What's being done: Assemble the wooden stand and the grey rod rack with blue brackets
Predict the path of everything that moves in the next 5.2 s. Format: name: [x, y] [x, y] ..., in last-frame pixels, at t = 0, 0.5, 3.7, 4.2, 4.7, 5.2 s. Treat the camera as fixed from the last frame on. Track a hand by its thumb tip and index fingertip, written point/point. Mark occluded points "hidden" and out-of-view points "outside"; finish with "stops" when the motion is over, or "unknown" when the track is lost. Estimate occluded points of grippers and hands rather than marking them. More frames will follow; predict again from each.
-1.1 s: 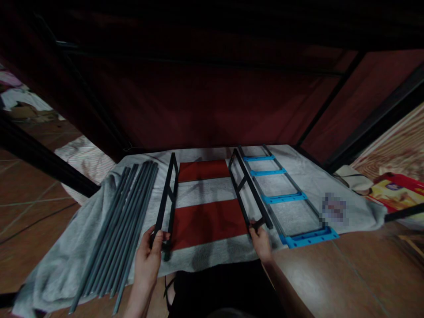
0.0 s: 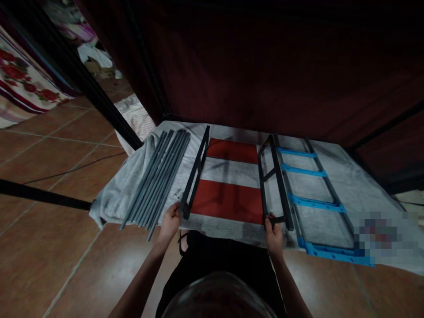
red-brown wooden board: [227, 201] [227, 201] [224, 215] [228, 215] stops
left hand: [181, 208]/[184, 206] [183, 212]/[185, 211] [191, 215]/[188, 214] stops
right hand: [267, 221]/[268, 214] [268, 222]/[268, 216] [245, 223]/[241, 216] [235, 217]/[230, 210] [235, 214]/[231, 208] [223, 217]/[217, 206]

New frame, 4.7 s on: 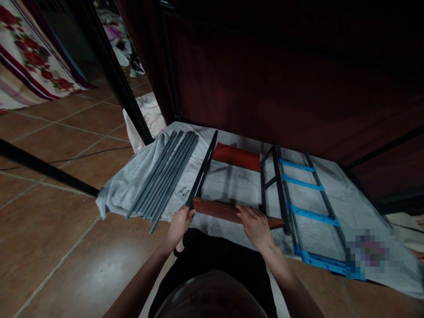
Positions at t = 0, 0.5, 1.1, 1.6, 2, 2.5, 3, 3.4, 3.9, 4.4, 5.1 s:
left hand: [193, 211]/[192, 212] [192, 211]/[194, 210] [191, 213]/[195, 208] [185, 212]/[191, 208] [187, 209]/[191, 214] [188, 211]/[191, 209] [189, 210]/[191, 209] [189, 211]/[190, 211] [188, 212]/[191, 210] [183, 204]/[187, 203] [185, 195]/[187, 196]
right hand: [240, 215]/[235, 209] [228, 216]/[223, 205] [197, 209]/[187, 195] [195, 207]/[186, 197] [198, 206]/[188, 195] stops

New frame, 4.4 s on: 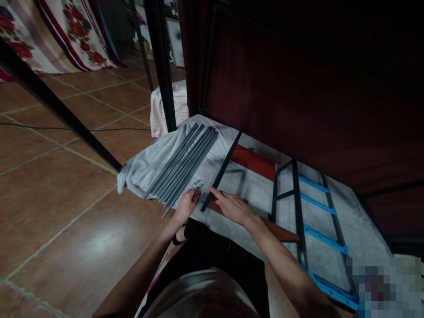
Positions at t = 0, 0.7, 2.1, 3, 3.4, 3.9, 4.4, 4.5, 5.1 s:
black metal side frame: [223, 170] [223, 169] [220, 168] [214, 167] [213, 167] [214, 167] [215, 166] [215, 166] [218, 167]
red-brown wooden board: [250, 221] [250, 220] [249, 221] [240, 218] [239, 218] [240, 219] [239, 219] [239, 218] [246, 222]
left hand: [198, 196]/[202, 196] [201, 187]/[202, 189] [202, 189]/[198, 187] [201, 188]/[199, 189] [200, 188]/[199, 189] [200, 189]/[199, 189] [202, 189]/[201, 190] [202, 189]/[202, 190] [210, 196]/[211, 189]

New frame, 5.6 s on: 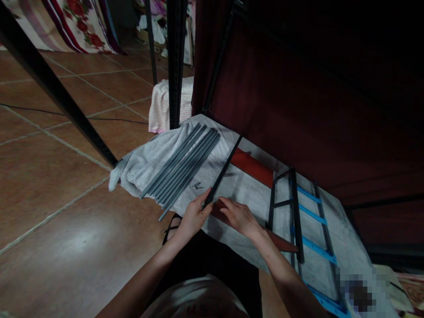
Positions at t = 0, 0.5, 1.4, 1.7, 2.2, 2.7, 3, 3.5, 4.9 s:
black metal side frame: [223, 171] [226, 171] [231, 172] stops
left hand: [215, 204]/[216, 192] [215, 205]/[216, 189] [215, 196]/[215, 197] [215, 196]/[213, 193] [216, 197]/[212, 197] [218, 196]/[213, 200] [218, 197]/[215, 197] [214, 196]/[213, 200] [218, 196]/[213, 199]
right hand: [222, 209]/[216, 199] [222, 208]/[217, 200] [222, 209]/[216, 191] [222, 209]/[217, 190] [224, 208]/[222, 192] [224, 208]/[221, 205] stops

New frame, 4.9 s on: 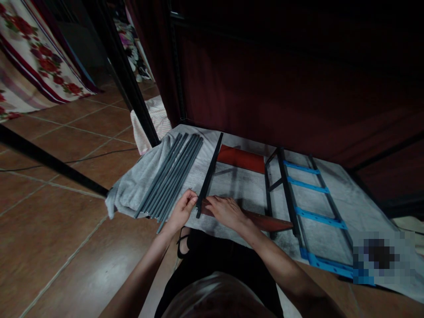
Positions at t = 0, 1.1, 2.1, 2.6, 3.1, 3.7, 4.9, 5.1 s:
left hand: [198, 197]/[196, 201] [198, 197]/[197, 202] [197, 198]/[197, 203] [197, 197]/[196, 203] [191, 200]/[194, 202] [194, 211]/[198, 210] [197, 208]/[197, 210] [199, 210]/[197, 211]
right hand: [207, 207]/[207, 204] [208, 207]/[207, 203] [208, 207]/[206, 203] [208, 206]/[206, 203] [208, 206]/[206, 204] [206, 207]/[200, 192] stops

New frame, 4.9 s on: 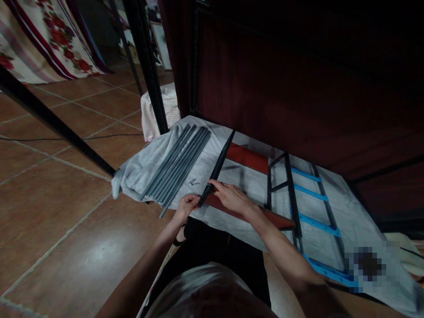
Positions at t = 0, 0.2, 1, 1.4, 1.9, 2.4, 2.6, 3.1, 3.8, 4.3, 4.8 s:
left hand: [201, 199]/[200, 201] [202, 200]/[200, 201] [202, 201]/[201, 201] [203, 199]/[200, 201] [202, 202]/[201, 200] [202, 201]/[201, 200] [202, 201]/[201, 203] [202, 202]/[201, 203] [205, 189]/[203, 195] [206, 188]/[203, 191] unknown

